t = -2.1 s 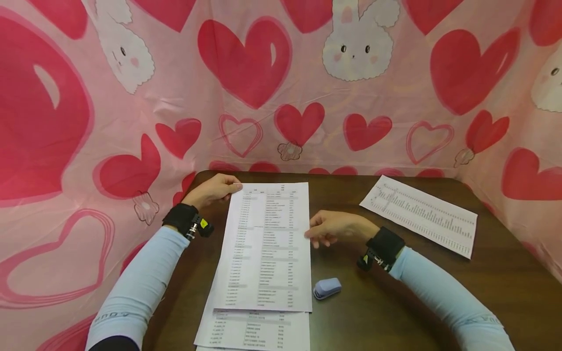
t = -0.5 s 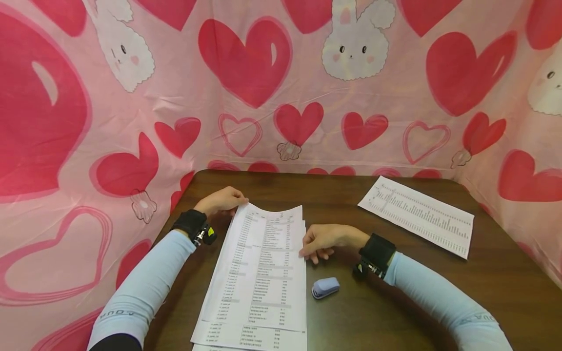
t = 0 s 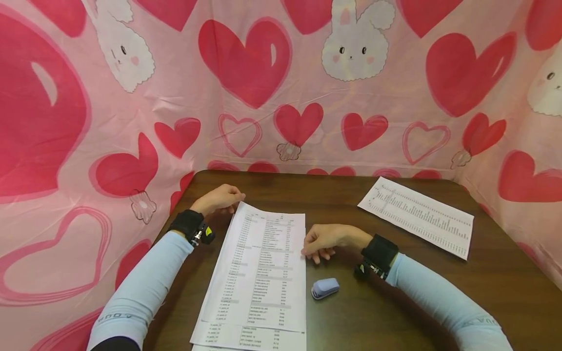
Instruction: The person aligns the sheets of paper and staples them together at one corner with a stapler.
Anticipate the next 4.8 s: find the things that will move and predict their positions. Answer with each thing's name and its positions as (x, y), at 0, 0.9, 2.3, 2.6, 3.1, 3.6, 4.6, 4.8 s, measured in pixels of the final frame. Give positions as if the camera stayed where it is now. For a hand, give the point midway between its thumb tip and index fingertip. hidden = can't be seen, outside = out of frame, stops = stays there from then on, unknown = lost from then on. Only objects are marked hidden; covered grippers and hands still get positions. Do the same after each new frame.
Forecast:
left hand: (237, 201) (251, 197) (300, 211) (310, 211) (317, 205) (326, 203) (342, 207) (343, 208)
right hand: (303, 259) (306, 242) (345, 211) (354, 211) (370, 207) (385, 204) (404, 205) (410, 207)

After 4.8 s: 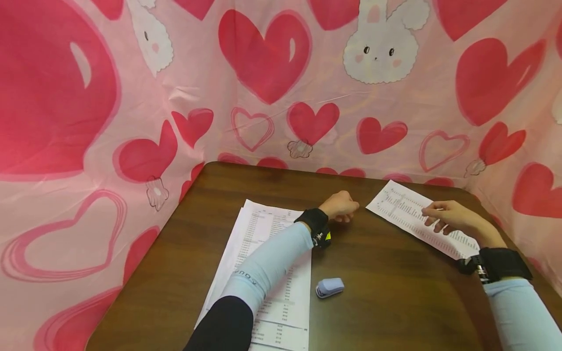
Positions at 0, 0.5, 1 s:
right hand: (422, 215) (431, 218) (443, 224)

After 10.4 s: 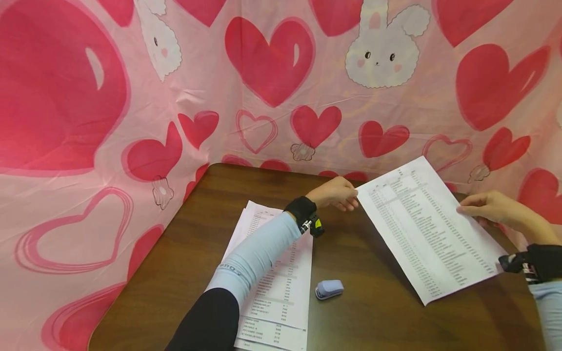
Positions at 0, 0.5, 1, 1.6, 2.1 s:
printed paper sheet: (424, 227) (419, 219) (410, 210) (393, 198) (376, 190)
left hand: (355, 199) (352, 186) (344, 174) (331, 157) (317, 141)
right hand: (457, 212) (455, 205) (446, 203) (435, 199) (419, 195)

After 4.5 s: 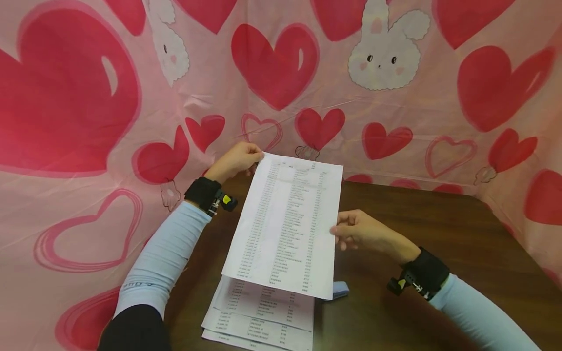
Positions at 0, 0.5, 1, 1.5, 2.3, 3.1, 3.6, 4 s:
printed paper sheet: (290, 222) (279, 241) (274, 254) (271, 266) (269, 268) hidden hidden hidden
stack of printed papers: (260, 331) (260, 331) (260, 331) (260, 331) (260, 331) (273, 272) (271, 245) (295, 183)
left hand: (259, 158) (252, 179) (252, 193) (253, 204) (242, 204) (249, 224) (250, 191) (256, 141)
right hand: (329, 235) (318, 253) (314, 269) (314, 276) (318, 264) (319, 253) (315, 235) (323, 181)

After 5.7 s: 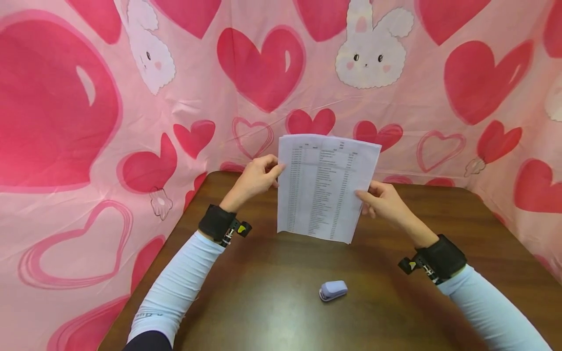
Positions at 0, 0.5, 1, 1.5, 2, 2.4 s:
left hand: (280, 168) (276, 175) (275, 177) (280, 170) (275, 179) (271, 175)
right hand: (352, 189) (347, 197) (346, 202) (350, 192) stops

